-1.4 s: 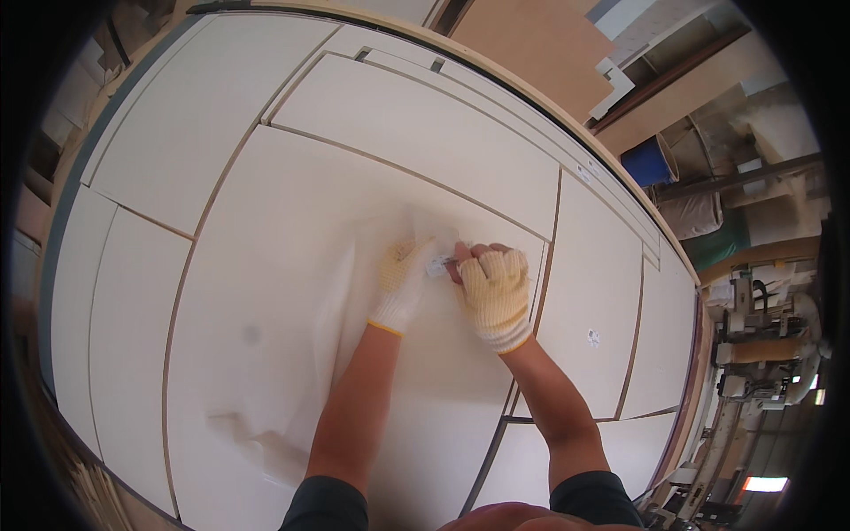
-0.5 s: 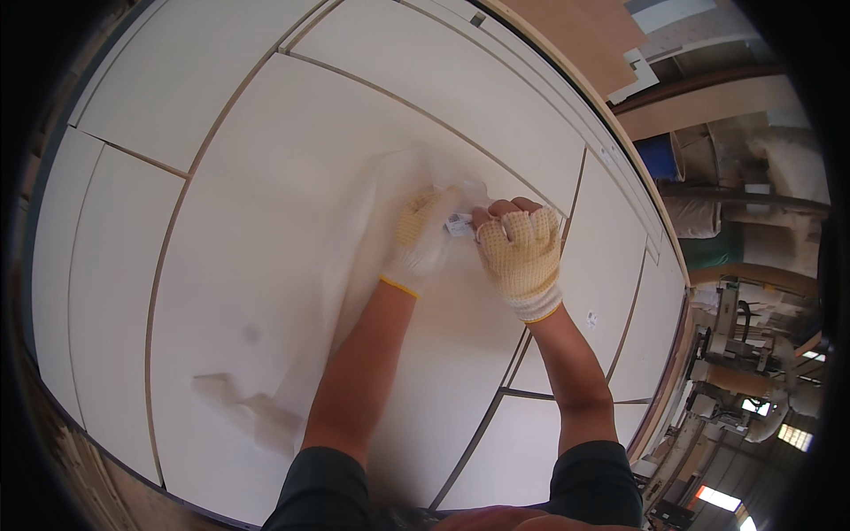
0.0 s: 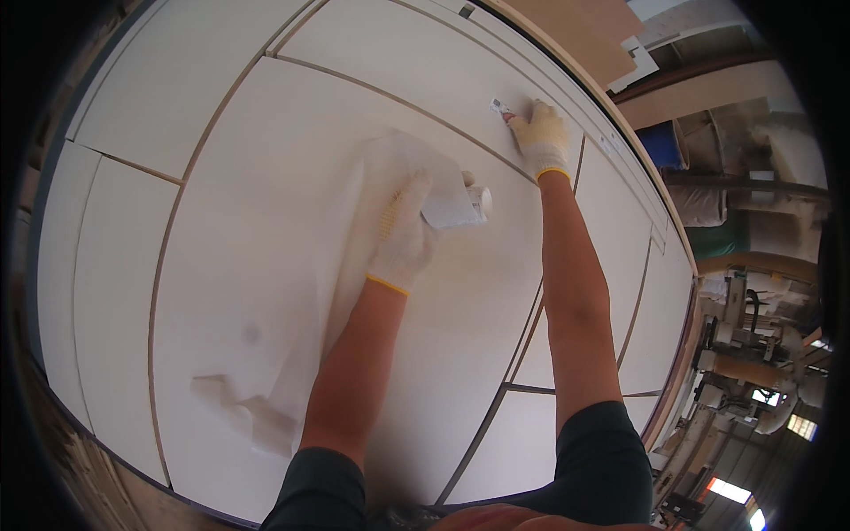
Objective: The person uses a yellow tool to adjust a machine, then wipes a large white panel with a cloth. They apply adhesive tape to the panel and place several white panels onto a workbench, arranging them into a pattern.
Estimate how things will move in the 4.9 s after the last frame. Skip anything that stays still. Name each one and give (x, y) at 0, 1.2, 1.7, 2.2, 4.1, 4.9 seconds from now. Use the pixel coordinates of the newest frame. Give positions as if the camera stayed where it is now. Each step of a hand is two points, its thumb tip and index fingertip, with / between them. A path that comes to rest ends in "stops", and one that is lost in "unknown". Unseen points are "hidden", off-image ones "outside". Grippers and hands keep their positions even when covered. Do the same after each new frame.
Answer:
roll of white labels: (465, 203) outside hidden hidden (52, 347) (74, 332)
translucent strip of label backing paper: (332, 279) (329, 489) outside hidden hidden hidden
small printed sticker: hidden hidden (323, 486) (359, 432) stops
left hand: (423, 173)/(450, 169) (336, 528)/(345, 519) unknown
right hand: (504, 117)/(524, 104) outside (354, 428)/(359, 417) (351, 393)/(392, 378) (88, 312)/(86, 294) (49, 332)/(46, 324)

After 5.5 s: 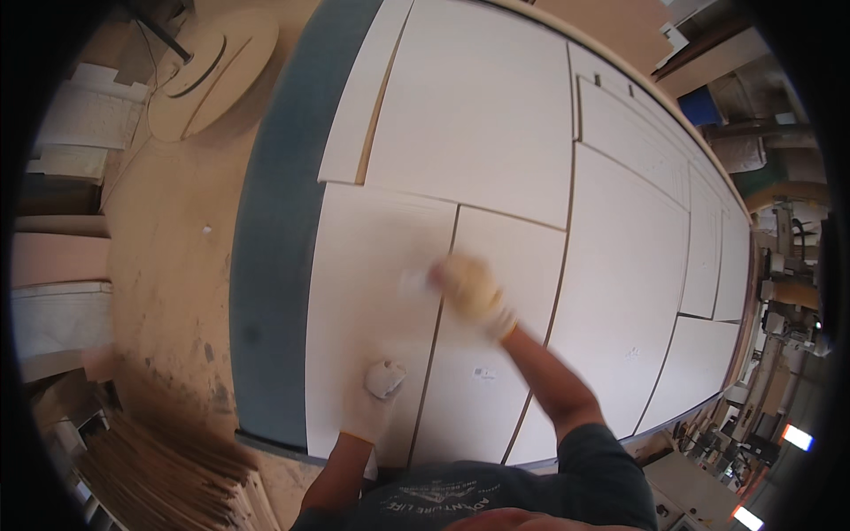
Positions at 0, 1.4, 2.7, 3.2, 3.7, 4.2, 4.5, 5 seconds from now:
roll of white labels: (385, 380) (370, 455) (545, 522) outside (628, 523) outside outside (665, 521)
translucent strip of label backing paper: hidden hidden (504, 516) (570, 517) (615, 513) (630, 528) (626, 528) (621, 528)
small printed sticker: (414, 280) (452, 209) hidden hidden hidden hidden hidden hidden
left hand: (370, 365)/(383, 359) (352, 435)/(365, 424) (529, 515)/(535, 508) outside (627, 520)/(622, 516) (637, 529)/(634, 527) (632, 528)/(629, 527) (667, 519)/(666, 518)
right hand: (433, 280)/(434, 275) (389, 453)/(386, 452) (553, 508)/(557, 494) outside/(601, 524) (629, 515)/(625, 513) (638, 528)/(636, 523) (622, 530)/(620, 530) outside

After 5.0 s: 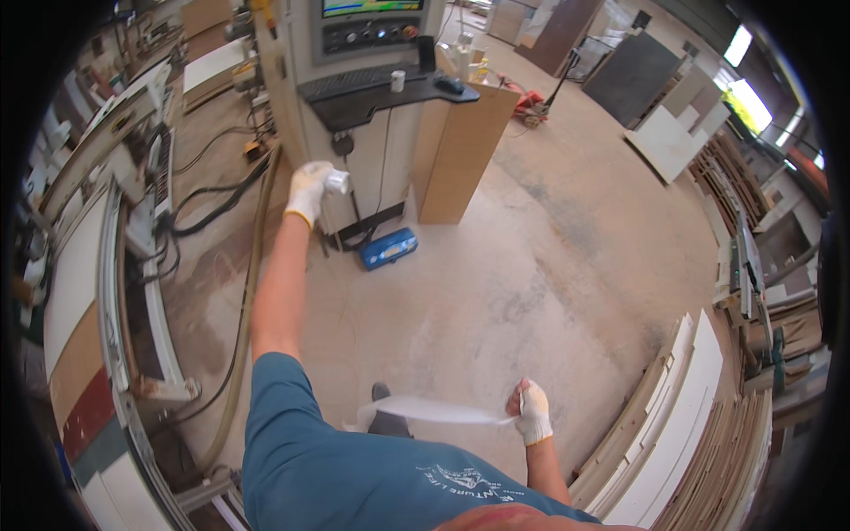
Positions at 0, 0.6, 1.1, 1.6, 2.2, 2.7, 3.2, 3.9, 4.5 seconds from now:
roll of white labels: (337, 182) (338, 103) (338, 103) (338, 103) (338, 103) hidden hidden hidden hidden
translucent strip of label backing paper: (438, 412) (435, 312) (409, 263) (322, 402) outside outside outside outside outside
left hand: (331, 168)/(333, 168) (410, 158)/(404, 136) (383, 302)/(362, 290) (356, 482)/(340, 485) outside outside outside outside unknown
right hand: (524, 378)/(521, 395) (481, 250)/(484, 272) (378, 186)/(392, 196) (279, 283)/(279, 279) outside outside outside outside unknown

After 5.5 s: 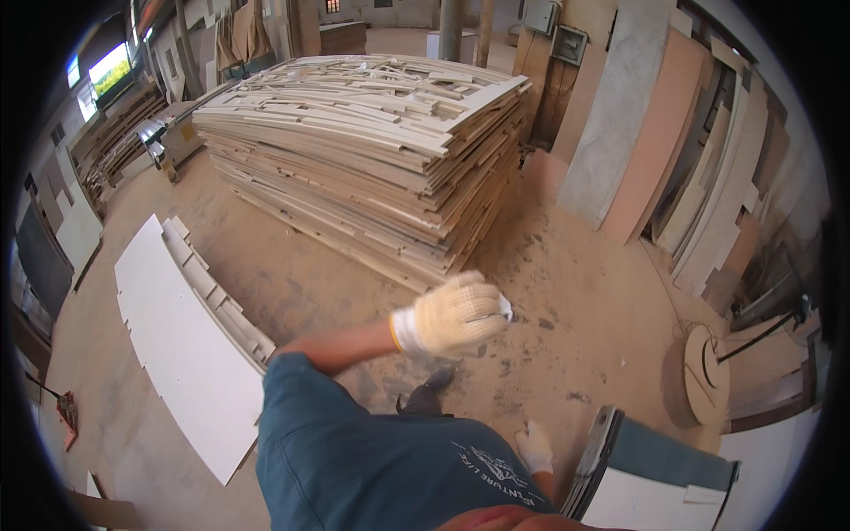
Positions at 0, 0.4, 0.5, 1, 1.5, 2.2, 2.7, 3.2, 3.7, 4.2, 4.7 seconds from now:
white rectangular panel: (644, 504) (644, 504) (644, 504) (644, 504) (640, 511) (640, 507) (677, 511) outside outside (184, 430) (202, 420)
white rectangular panel: outside outside outside outside outside outside outside (279, 518) (301, 315) (343, 325) (338, 452)
left hand: (480, 322)/(496, 310) (436, 90)/(425, 75) (505, 195)/(504, 184) (598, 440)/(596, 440) (624, 468)/(635, 456) (655, 490)/(647, 492) (695, 500)/(684, 502) outside outside (171, 433)/(175, 434) (187, 420)/(193, 424)
right hand: (519, 436)/(524, 426) (509, 453)/(513, 455) (507, 445)/(512, 451) outside outside outside outside (281, 488)/(280, 476) (318, 303)/(319, 303) (348, 333)/(358, 326) (345, 485)/(357, 482)

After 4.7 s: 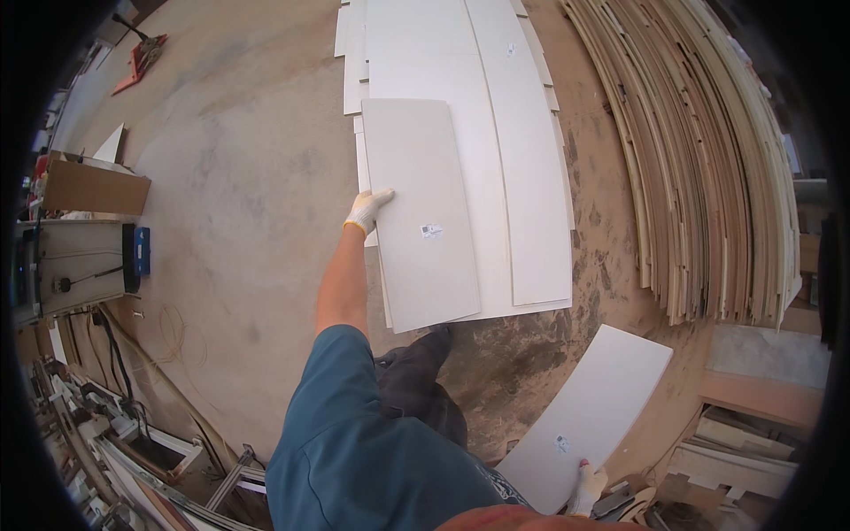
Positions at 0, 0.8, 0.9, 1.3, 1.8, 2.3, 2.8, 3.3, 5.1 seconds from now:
white rectangular panel: (584, 418) (420, 293) (412, 216) (373, 65) (404, 64) (401, 69) (419, 76) stops
left hand: (391, 191)/(387, 195) (364, 237)/(371, 235) (340, 222)/(364, 231) (340, 60)/(351, 68) (378, 47)/(366, 64) (386, 99)/(376, 116) (345, 97)/(342, 102) (319, 133)/(322, 125) (457, 397)/(454, 389)
right hand: (584, 462)/(585, 460) (436, 352)/(448, 345) (419, 253)/(430, 248) (417, 78)/(435, 99) (440, 61)/(452, 76) (435, 95)/(453, 95) (348, 149)/(349, 156) (243, 260)/(247, 263) outside

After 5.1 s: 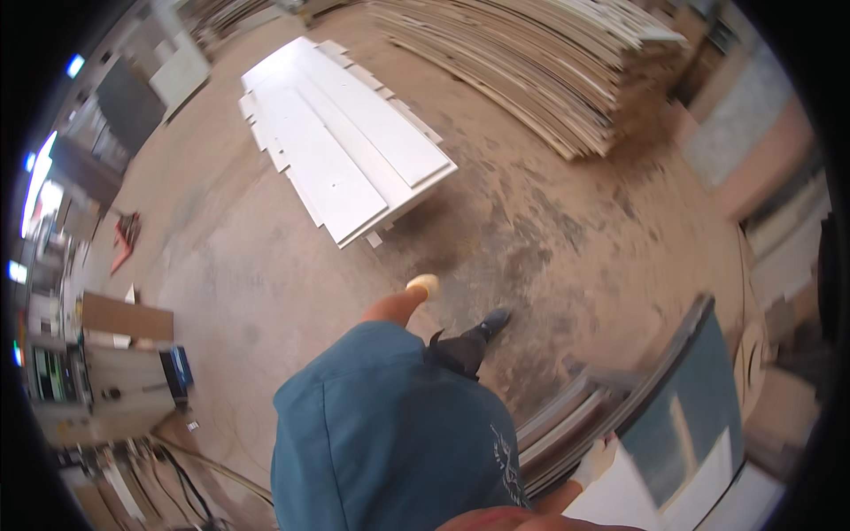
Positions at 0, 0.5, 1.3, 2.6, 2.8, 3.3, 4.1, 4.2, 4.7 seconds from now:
left hand: (433, 294)/(432, 294) (560, 239)/(553, 241) (687, 190)/(684, 188) outside outside outside outside outside outside
right hand: (595, 449)/(604, 441) (648, 413)/(640, 423) (689, 408)/(683, 421) (680, 489)/(673, 497) (684, 485)/(677, 494) stops

